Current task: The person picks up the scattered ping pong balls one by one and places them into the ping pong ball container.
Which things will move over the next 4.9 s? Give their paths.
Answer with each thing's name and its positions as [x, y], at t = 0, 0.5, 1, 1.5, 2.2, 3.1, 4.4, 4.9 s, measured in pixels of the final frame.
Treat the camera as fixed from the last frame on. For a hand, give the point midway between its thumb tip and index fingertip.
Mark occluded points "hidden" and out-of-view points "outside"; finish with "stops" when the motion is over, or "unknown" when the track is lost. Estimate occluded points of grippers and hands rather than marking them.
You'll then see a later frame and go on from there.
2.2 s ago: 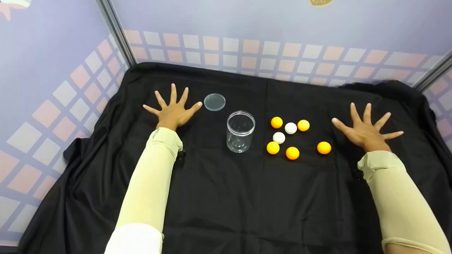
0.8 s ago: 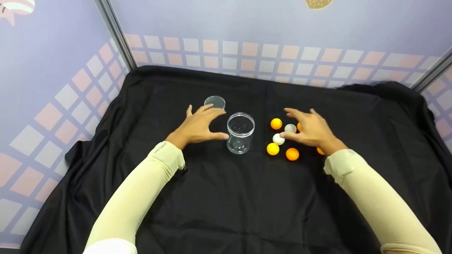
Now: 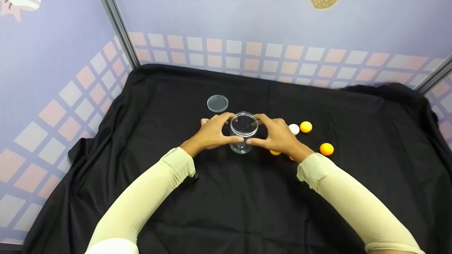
clear plastic jar: [243, 133] [250, 133] [266, 164] [268, 175] stops
left hand: [238, 126] [245, 128] [261, 160] [263, 171] stops
right hand: [248, 127] [255, 129] [271, 160] [273, 172] [273, 172] [280, 171] [327, 142] [324, 146]

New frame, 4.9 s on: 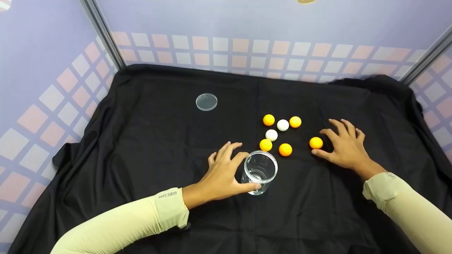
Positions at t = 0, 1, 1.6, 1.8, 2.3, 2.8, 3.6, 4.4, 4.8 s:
orange ping pong ball: [316, 143] [316, 143] [317, 142] [316, 142] [315, 142] [310, 144] [296, 149] [290, 151] [285, 151]
right hand: [314, 140] [313, 141] [313, 141] [313, 141] [311, 141] [307, 142] [292, 147] [286, 149] [282, 148]

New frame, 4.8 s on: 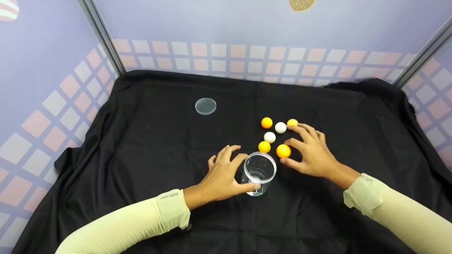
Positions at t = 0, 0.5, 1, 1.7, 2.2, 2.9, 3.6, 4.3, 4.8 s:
orange ping pong ball: [283, 151] [281, 147] [278, 147] [269, 156] [267, 159] [265, 161] [265, 162] [258, 173] [258, 173]
right hand: [280, 150] [278, 147] [274, 146] [266, 155] [264, 158] stops

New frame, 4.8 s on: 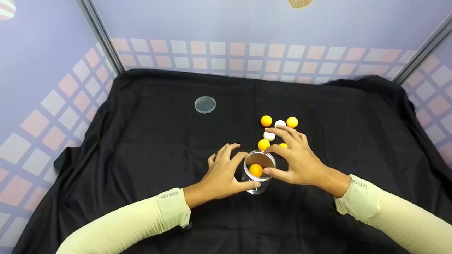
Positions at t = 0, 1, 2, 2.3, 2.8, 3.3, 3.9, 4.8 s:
right hand: [263, 159] [280, 135] [279, 144] stops

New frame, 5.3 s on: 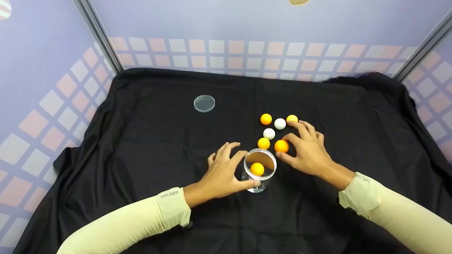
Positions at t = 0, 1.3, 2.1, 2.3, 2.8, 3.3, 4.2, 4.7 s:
orange ping pong ball: [281, 146] [277, 146] [271, 152] [269, 155] [265, 160] stops
right hand: [278, 145] [273, 145] [267, 151] [265, 153] [262, 159] stops

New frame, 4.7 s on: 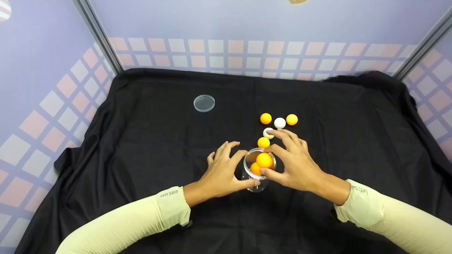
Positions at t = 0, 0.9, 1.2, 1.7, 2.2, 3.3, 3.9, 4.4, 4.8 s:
orange ping pong ball: [264, 160] [259, 183] stops
right hand: [260, 160] [260, 159] [260, 159] [260, 159] [264, 148] [267, 132] [264, 138] stops

